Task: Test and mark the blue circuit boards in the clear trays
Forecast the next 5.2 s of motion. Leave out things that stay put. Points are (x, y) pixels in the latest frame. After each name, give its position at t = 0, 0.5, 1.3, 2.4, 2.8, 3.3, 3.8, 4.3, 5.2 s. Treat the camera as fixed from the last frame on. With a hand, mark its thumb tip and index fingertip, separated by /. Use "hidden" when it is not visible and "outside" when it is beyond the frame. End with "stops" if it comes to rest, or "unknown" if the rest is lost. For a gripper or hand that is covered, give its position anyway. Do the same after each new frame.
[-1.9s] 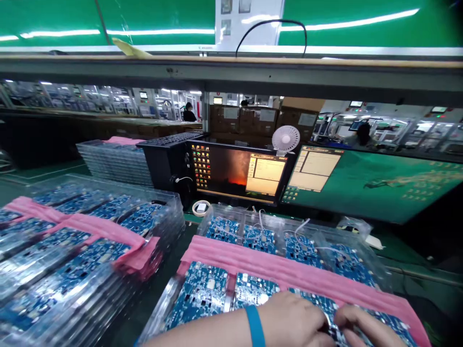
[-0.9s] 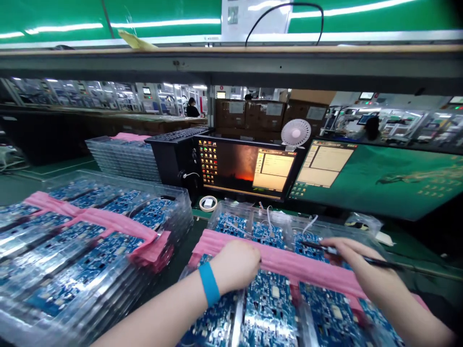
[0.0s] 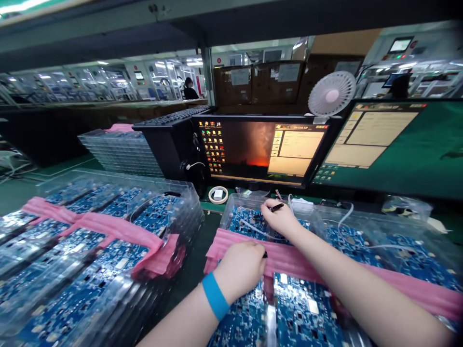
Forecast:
black marker pen: (275, 208) (287, 208) (321, 243) (304, 291) (295, 292) (299, 297) (289, 284) stops
black marker cap: (265, 254) (264, 251) (270, 249) (275, 253) (274, 260) (276, 261) (271, 251) stops
left hand: (263, 258)/(261, 262) (264, 255)/(263, 258) (275, 253)/(277, 251) (244, 234)/(247, 227) (241, 218)/(240, 221) (236, 217)/(235, 220) (238, 219)/(236, 224) (236, 220)/(234, 224) (234, 218)/(233, 223)
right hand: (262, 206)/(265, 216) (276, 202)/(274, 211) (315, 228)/(311, 240) (288, 286)/(271, 264) (293, 302)/(278, 294) (296, 301)/(283, 291) (287, 297)/(269, 272) stops

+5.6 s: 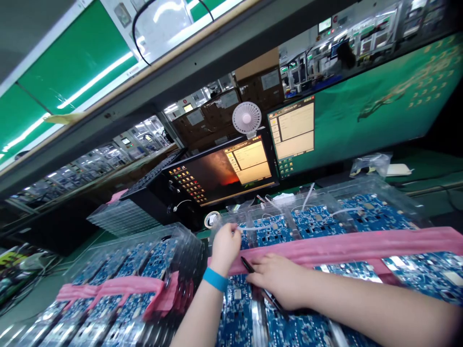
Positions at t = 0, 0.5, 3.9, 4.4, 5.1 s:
black marker pen: (266, 291) (273, 299) hidden hidden (441, 185)
black marker cap: (246, 264) (253, 271) hidden hidden (350, 289)
white test cable: (250, 228) (272, 231) stops
left hand: (237, 229)/(239, 230) (258, 228)/(261, 231) unknown
right hand: (268, 298)/(249, 282) (276, 305)/(259, 288) unknown

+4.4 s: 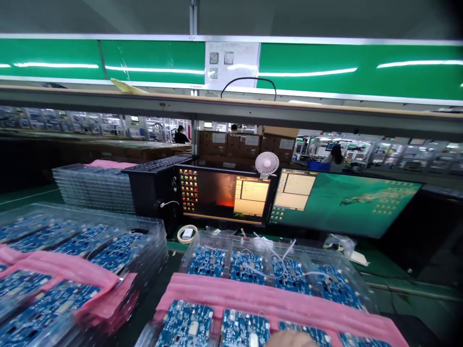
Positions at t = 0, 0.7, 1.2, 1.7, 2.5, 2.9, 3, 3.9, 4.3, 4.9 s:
black marker pen: hidden (393, 275) (364, 273) (361, 275) (354, 305) (339, 317) (334, 320) (306, 311) stops
black marker cap: hidden outside outside outside (298, 304) (302, 315) (303, 319) (291, 315) (293, 313) (294, 311)
white test cable: (317, 272) (317, 272) (317, 272) (317, 272) (317, 272) (317, 272) (317, 272) (320, 268) (318, 268) (329, 268)

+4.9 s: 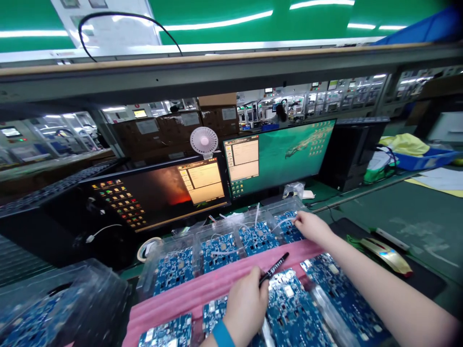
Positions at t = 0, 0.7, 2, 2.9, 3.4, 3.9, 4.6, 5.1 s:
black marker pen: (273, 269) (274, 267) (275, 268) (275, 271) (274, 273) (299, 272) (306, 317) (309, 321)
black marker cap: (263, 279) (263, 277) (263, 277) (261, 283) (262, 285) (277, 291) (295, 313) (298, 320)
white test cable: (286, 221) (315, 253) (311, 261) (302, 252) stops
left hand: (264, 281)/(264, 283) (266, 280)/(265, 278) (266, 280)/(265, 278) (264, 286)/(265, 283) (265, 288)/(264, 287) (278, 304)/(277, 289) (299, 330)/(294, 312) (310, 341)/(290, 316)
right hand: (296, 219)/(299, 223) (334, 272)/(343, 280) (330, 279)/(332, 284) unknown

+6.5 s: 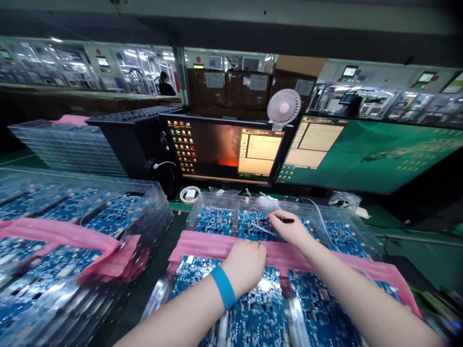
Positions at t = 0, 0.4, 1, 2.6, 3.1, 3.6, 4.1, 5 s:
black marker pen: (282, 220) (279, 219) (293, 218) (289, 282) (292, 284) (291, 279) (293, 282) (294, 283)
black marker cap: hidden hidden (254, 231) (276, 252) (279, 255) (278, 251) (278, 254) (279, 255)
white test cable: (264, 229) (264, 229) (264, 229) (262, 228) (263, 229) (260, 228) (265, 229) (261, 267)
left hand: (261, 261)/(262, 260) (263, 259)/(261, 260) (258, 234)/(257, 228) (254, 229)/(250, 229) (254, 222)/(251, 225) (252, 221)/(248, 225) (256, 227)/(254, 231) (254, 291)/(250, 300)
right hand: (271, 216)/(269, 223) (272, 215)/(269, 220) (293, 207)/(288, 217) (282, 281)/(270, 264) (285, 280)/(276, 267) (284, 277)/(277, 269) (282, 276)/(276, 267) (284, 279)/(274, 263)

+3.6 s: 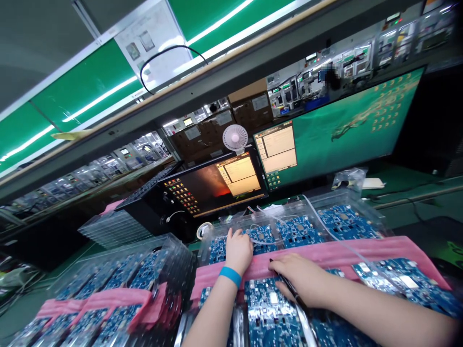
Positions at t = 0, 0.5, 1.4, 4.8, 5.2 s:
black marker pen: (289, 285) (293, 288) (296, 288) hidden outside
black marker cap: (272, 261) (274, 264) (277, 265) hidden outside
white test cable: (262, 243) (262, 244) (264, 281) (269, 286) (269, 286)
left hand: (250, 240)/(250, 244) (250, 244)/(251, 248) (258, 306)/(257, 316) unknown

